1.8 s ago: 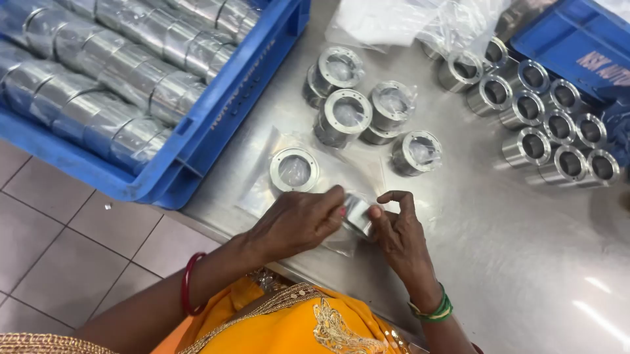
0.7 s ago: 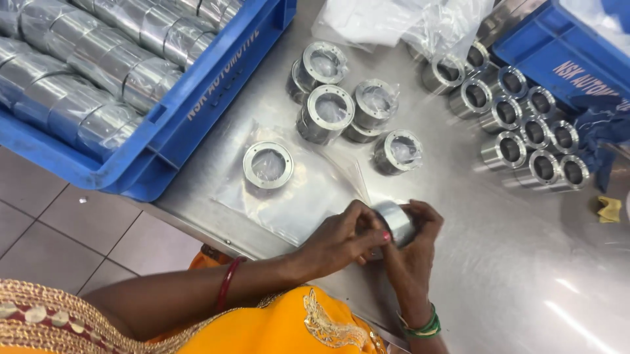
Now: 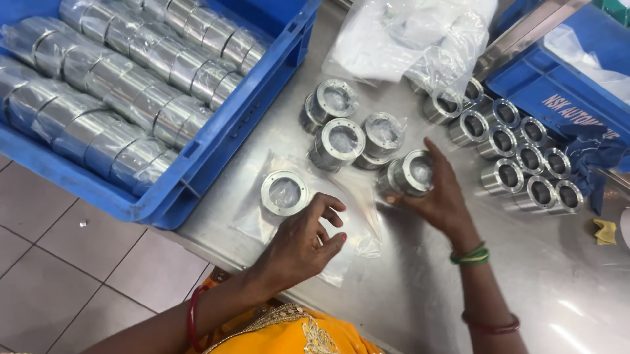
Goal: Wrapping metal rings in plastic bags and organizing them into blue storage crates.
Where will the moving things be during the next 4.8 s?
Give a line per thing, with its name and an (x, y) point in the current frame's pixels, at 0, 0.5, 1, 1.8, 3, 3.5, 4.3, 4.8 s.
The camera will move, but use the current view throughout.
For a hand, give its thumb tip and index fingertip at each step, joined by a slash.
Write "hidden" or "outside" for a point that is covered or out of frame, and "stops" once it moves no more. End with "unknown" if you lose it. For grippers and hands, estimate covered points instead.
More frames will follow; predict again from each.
plastic-wrapped metal ring: (417, 172) (433, 207) (369, 163) (284, 31) (277, 40) stops
plastic-wrapped metal ring: (396, 179) (375, 177) (350, 173) hidden (265, 30) stops
stack of wrapped metal rings: (379, 140) (379, 140) (379, 140) (374, 140) outside (251, 13) (242, 11) (242, 11)
stack of wrapped metal rings: (338, 144) (338, 144) (338, 144) (338, 144) (338, 144) (338, 144) (341, 140) (374, 44)
left hand: (345, 238)/(339, 206) (414, 226)/(456, 207) (362, 154)/(363, 128) (292, 12)/outside outside (272, 3)/outside (318, 44)/(332, 24) (384, 71)/(379, 8)
right hand: (390, 199)/(426, 140) (411, 228)/(413, 179) (403, 176)/(419, 129) (360, 170)/(365, 113) outside (396, 46)/(385, 36) (322, 160)/(345, 109) (440, 98)/(410, 68)

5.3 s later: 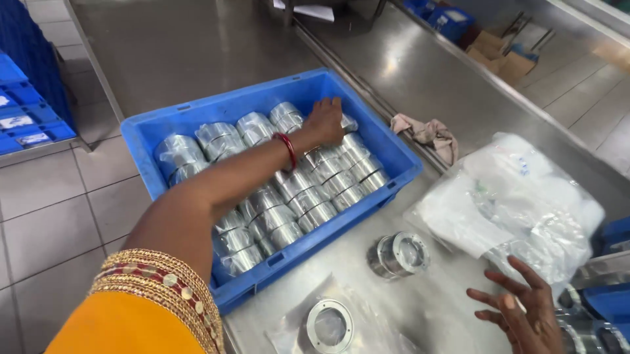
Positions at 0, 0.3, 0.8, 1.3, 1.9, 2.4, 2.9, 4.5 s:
stack of wrapped metal rings: (342, 124) (343, 130) (337, 125) (323, 124) (323, 124) (323, 124) hidden hidden
stack of wrapped metal rings: (399, 255) (399, 255) (393, 246) (436, 198) (320, 82) (326, 111) (318, 118) hidden
blue crate of wrapped rings: (274, 185) (274, 185) (274, 185) (274, 185) (274, 185) (274, 185) (274, 185) (196, 45)
left hand: (347, 126)/(337, 97) (359, 134)/(340, 110) (352, 137)/(342, 118) (445, 200)/(447, 187) (318, 64)/(321, 63) (312, 104)/(326, 99) (315, 106)/(319, 106) (191, 197)/(203, 204)
right hand: (511, 297)/(518, 264) (432, 246)/(442, 222) (376, 264)/(403, 221) (394, 213)/(448, 165) (324, 72)/(328, 72) (345, 99)/(345, 87) (321, 124)/(319, 109) (271, 87)/(276, 95)

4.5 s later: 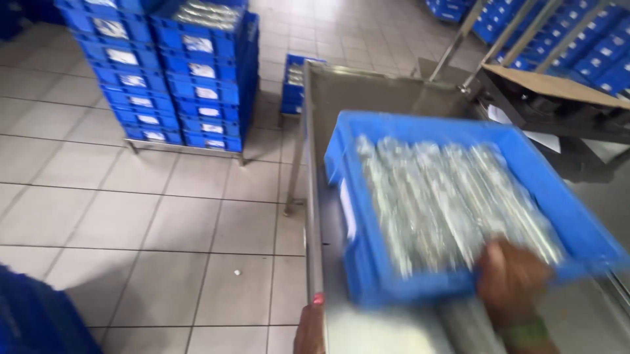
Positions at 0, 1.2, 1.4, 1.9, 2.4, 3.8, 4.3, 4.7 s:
blue crate of wrapped rings: (458, 206) (426, 132) (420, 118) stops
empty blue crate: (34, 315) outside outside outside outside hidden outside outside
left hand: (323, 303)/(326, 308) outside outside outside outside unknown
right hand: (492, 252)/(489, 258) (329, 341)/(308, 305) (326, 348)/(304, 317) outside/(305, 330) (312, 328)/(298, 326) outside/(446, 342) outside outside

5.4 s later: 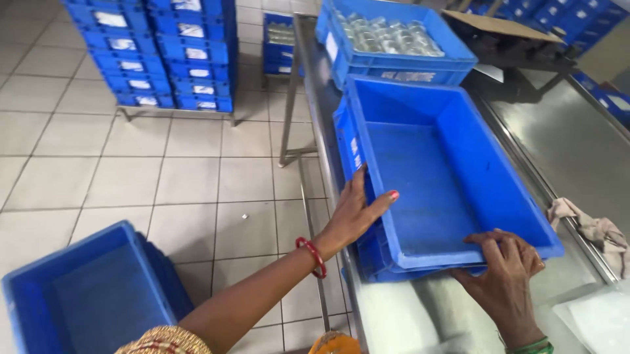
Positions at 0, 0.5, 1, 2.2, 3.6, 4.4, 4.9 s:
empty blue crate: (438, 177) (426, 146) (417, 125) (464, 180) (421, 207) (432, 201) (355, 182)
white paper label: hidden hidden hidden (386, 205) (300, 276) (294, 249) hidden
left hand: (397, 198)/(364, 162) (350, 165)/(330, 146) (338, 187)/(331, 170) (360, 204)/(356, 185) (270, 269)/(264, 269) (303, 243)/(301, 249) (255, 157)/(258, 161)
right hand: (452, 269)/(468, 242) (441, 215)/(459, 198) (432, 185)/(451, 170) (428, 257)/(445, 242) (390, 305)/(405, 293) (482, 246)/(494, 219) (590, 262)/(615, 252)

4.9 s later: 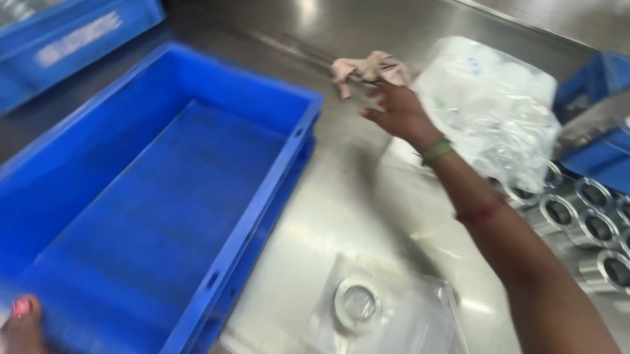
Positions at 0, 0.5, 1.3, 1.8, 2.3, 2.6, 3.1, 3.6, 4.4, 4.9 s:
empty blue crate: (157, 206) (201, 150) (236, 167) (240, 158) (176, 160) (143, 222) (86, 229) (98, 202) (57, 224) (144, 179)
white paper label: hidden hidden hidden hidden (61, 264) (50, 346) outside outside outside outside
pink cloth rag: (370, 71) (361, 74) outside outside (424, 223) (39, 206) (135, 61) hidden hidden hidden
dark blue cloth rag: hidden outside outside outside (392, 213) (84, 205) (147, 76) (172, 271) (198, 60) hidden
left hand: (20, 291)/(31, 289) (145, 143)/(147, 143) (217, 235)/(215, 223) (257, 165)/(250, 151) (134, 234)/(102, 218) (95, 296)/(49, 288) (55, 330)/outside (71, 333)/(7, 330) outside/(28, 332) (167, 346)/(81, 320)
right hand: (357, 111)/(366, 88) (351, 77)/(353, 73) outside outside unknown

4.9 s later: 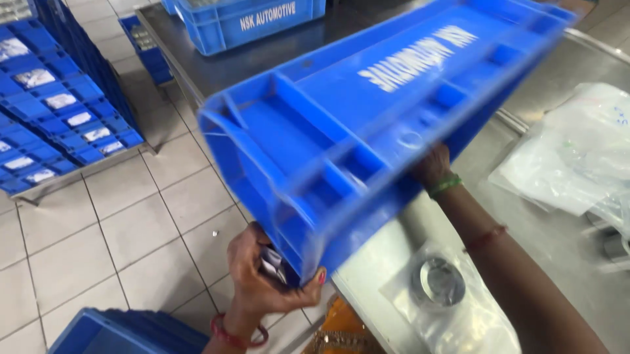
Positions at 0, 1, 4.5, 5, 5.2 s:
empty blue crate: (379, 138) (373, 125) (355, 133) (385, 141) (384, 137)
white paper label: (273, 265) (266, 226) hidden hidden (258, 213)
left hand: (319, 267)/(276, 222) (307, 234)/(282, 190) (307, 168)/(294, 164) (290, 168)/(295, 181) (252, 191)/(263, 213)
right hand: (404, 154)/(405, 137) (281, 213)/(279, 175) unknown

